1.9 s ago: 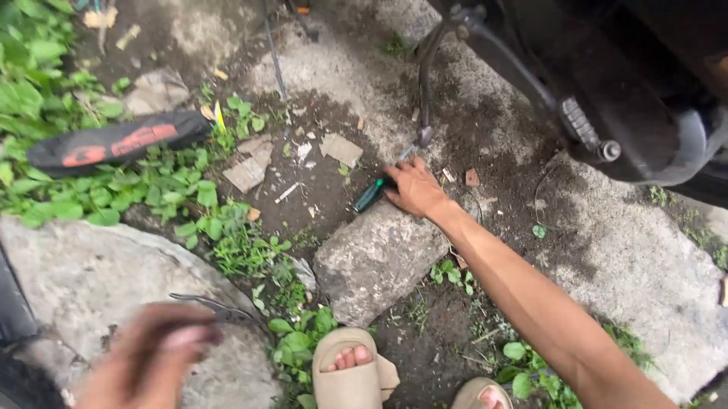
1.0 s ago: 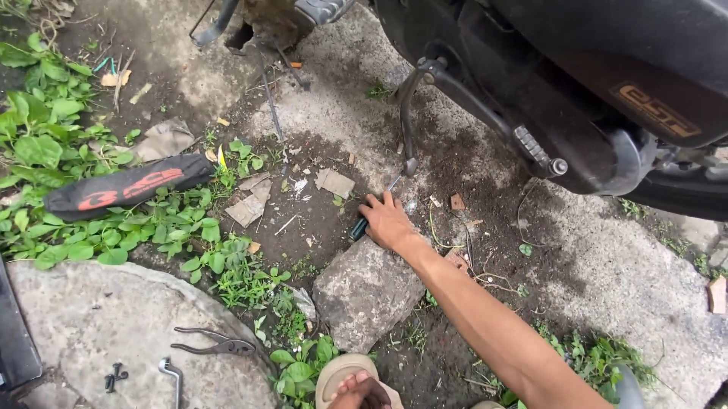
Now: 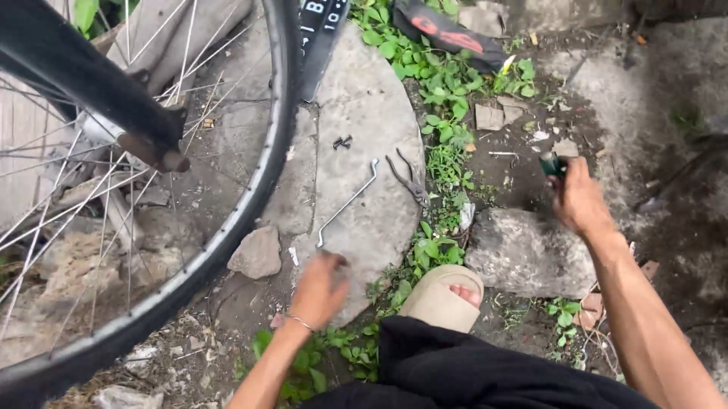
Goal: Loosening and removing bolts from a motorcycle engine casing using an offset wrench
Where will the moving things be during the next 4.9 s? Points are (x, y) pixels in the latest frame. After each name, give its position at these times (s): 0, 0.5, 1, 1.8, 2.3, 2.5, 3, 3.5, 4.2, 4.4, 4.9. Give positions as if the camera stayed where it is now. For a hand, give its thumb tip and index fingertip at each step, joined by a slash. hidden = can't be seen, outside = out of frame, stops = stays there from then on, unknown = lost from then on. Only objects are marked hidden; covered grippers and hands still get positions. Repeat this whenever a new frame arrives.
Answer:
green-handled screwdriver: (554, 167) (407, 192) (385, 210) (373, 205) (373, 205) (373, 205) (373, 205) (373, 205) (373, 205) hidden hidden
silver offset ring wrench: (348, 203) (340, 210) (324, 228) (598, 163) (663, 85) outside outside (588, 93) (525, 186) (512, 189) (510, 188)
thin bent metal rod: (582, 61) (582, 61) (582, 61) (582, 61) (582, 61) (582, 61) (582, 61) (582, 61) (582, 61) (601, 25) (537, 23)
left hand: (350, 274)/(345, 262) (316, 241)/(312, 239) (318, 271)/(317, 265) (525, 174)/(535, 158) outside outside outside outside (563, 77)/(568, 64) (589, 44)/(606, 28) (576, 28)/(579, 20)
right hand: (548, 181)/(559, 163) (398, 169)/(411, 139) (377, 203)/(390, 177) outside/(723, 174) outside/(706, 172) outside/(724, 139) outside (639, 133)/(623, 95) (535, 200)/(545, 196) (523, 199)/(531, 197) (518, 198)/(528, 204)

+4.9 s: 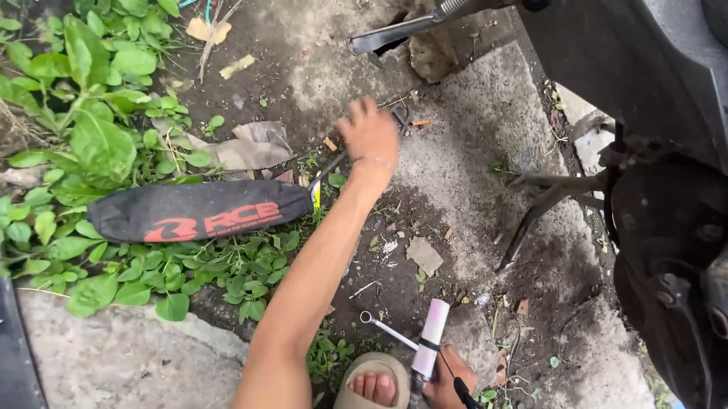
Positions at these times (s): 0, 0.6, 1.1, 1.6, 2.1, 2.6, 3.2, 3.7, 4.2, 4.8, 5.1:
silver offset ring wrench: (404, 339) (428, 358) (422, 351) (415, 343) (408, 336) (411, 339) (420, 345) (423, 347) (414, 345) (411, 342) (417, 350)
brown stone chunk: (440, 51) (444, 60) (443, 65) (442, 70) (441, 75) (436, 54) (415, 48) (405, 51) (411, 46) stops
thin bent metal rod: (344, 156) (354, 134) stops
left hand: (387, 142)/(385, 125) (432, 79)/(427, 43) (427, 73)/(434, 49) unknown

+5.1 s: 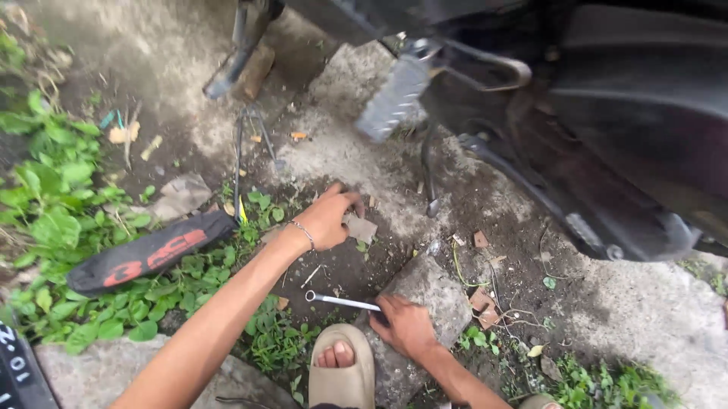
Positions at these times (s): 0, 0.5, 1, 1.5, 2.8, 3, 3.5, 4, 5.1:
silver offset ring wrench: (357, 304) (454, 207) (447, 224) (432, 220) (442, 247) (455, 235) (424, 245) (417, 242) (422, 253)
left hand: (339, 226)/(362, 217) (443, 214)/(407, 178) (468, 175)/(455, 148) (452, 162)/(448, 150) (420, 266)/(399, 252) (428, 275)/(400, 267) (383, 288)/(368, 262) (424, 263)/(389, 258) (431, 256)/(419, 276)
right hand: (372, 309)/(377, 300) (458, 233)/(441, 229) (454, 260)/(433, 239) (444, 257)/(427, 223) (454, 246)/(447, 234) (464, 227)/(474, 200) (478, 227)/(467, 203) (434, 230)/(419, 208) unknown

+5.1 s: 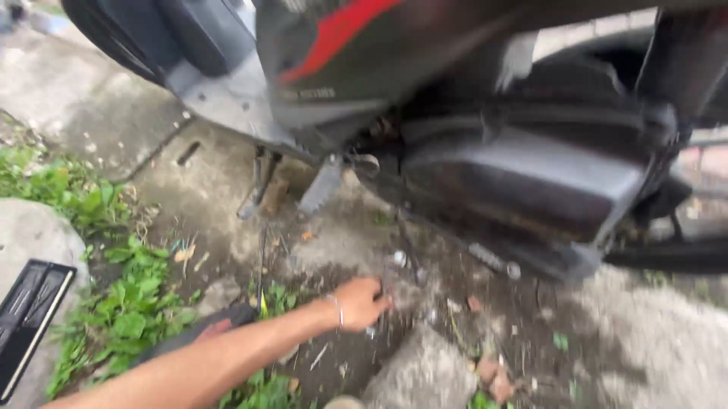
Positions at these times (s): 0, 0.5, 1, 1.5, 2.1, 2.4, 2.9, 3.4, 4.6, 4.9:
silver offset ring wrench: (383, 291) (395, 281) (390, 273) (378, 267) (383, 260) (391, 264) (391, 267) (377, 259) (362, 253) (366, 258)
left hand: (391, 292)/(385, 311) (400, 295)/(390, 310) (395, 283)/(391, 296) (382, 270)/(376, 283) (387, 257)/(380, 262) (399, 246)/(391, 240) (407, 205)/(405, 213) (401, 207)/(399, 218) stops

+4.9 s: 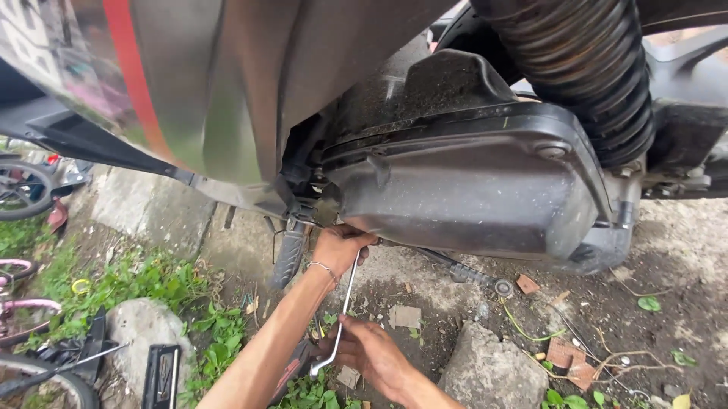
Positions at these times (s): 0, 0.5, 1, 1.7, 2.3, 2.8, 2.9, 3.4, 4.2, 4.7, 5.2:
silver offset ring wrench: (346, 302) (344, 302) (345, 305) (352, 299) (342, 307) (350, 302) (348, 301) (347, 299) (341, 279) (366, 268) (371, 254)
left hand: (376, 236)/(373, 244) (363, 229)/(371, 234) (354, 237)/(363, 234) (360, 235)/(370, 235) (357, 236)/(369, 252) (355, 239)/(384, 268) (355, 237)/(372, 265) (349, 297)/(367, 315) (359, 284)/(374, 284) (363, 238)/(386, 252) (366, 215)/(371, 218)
right hand: (340, 318)/(330, 334) (338, 326)/(330, 333) (347, 304)/(332, 324) (352, 308)/(340, 316) (340, 319)/(333, 351) (343, 306)/(338, 345) (345, 305)/(339, 341) (342, 304)/(331, 338) (335, 292)/(330, 306) (346, 270)/(346, 262) (349, 261)/(341, 262)

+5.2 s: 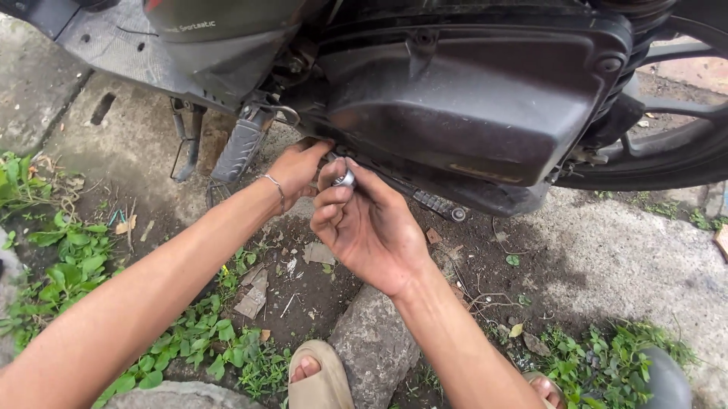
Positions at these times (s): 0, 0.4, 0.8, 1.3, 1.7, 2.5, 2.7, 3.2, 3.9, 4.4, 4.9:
silver offset ring wrench: (344, 175) (323, 176) (313, 174) (294, 216) (287, 219) (276, 219) (291, 215) (289, 224) (279, 215) (285, 209) (288, 209)
left hand: (334, 138)/(331, 145) (330, 148)/(330, 162) (327, 141)/(325, 159) (330, 157)/(331, 149) (326, 168)/(328, 153) (328, 164)/(330, 163) (330, 166)/(332, 167) (324, 174)/(333, 167) (325, 168)/(335, 162) (326, 166)/(333, 159) (322, 170)/(329, 165)
right hand: (348, 166)/(340, 165) (325, 162)/(308, 166) (315, 166)/(297, 172) (256, 262)/(241, 264) (251, 265)/(233, 265) (263, 227)/(259, 225) (263, 223)/(260, 217) (278, 227)/(275, 225) (276, 211)/(276, 205) (254, 228)/(252, 223) (270, 228)/(257, 221)

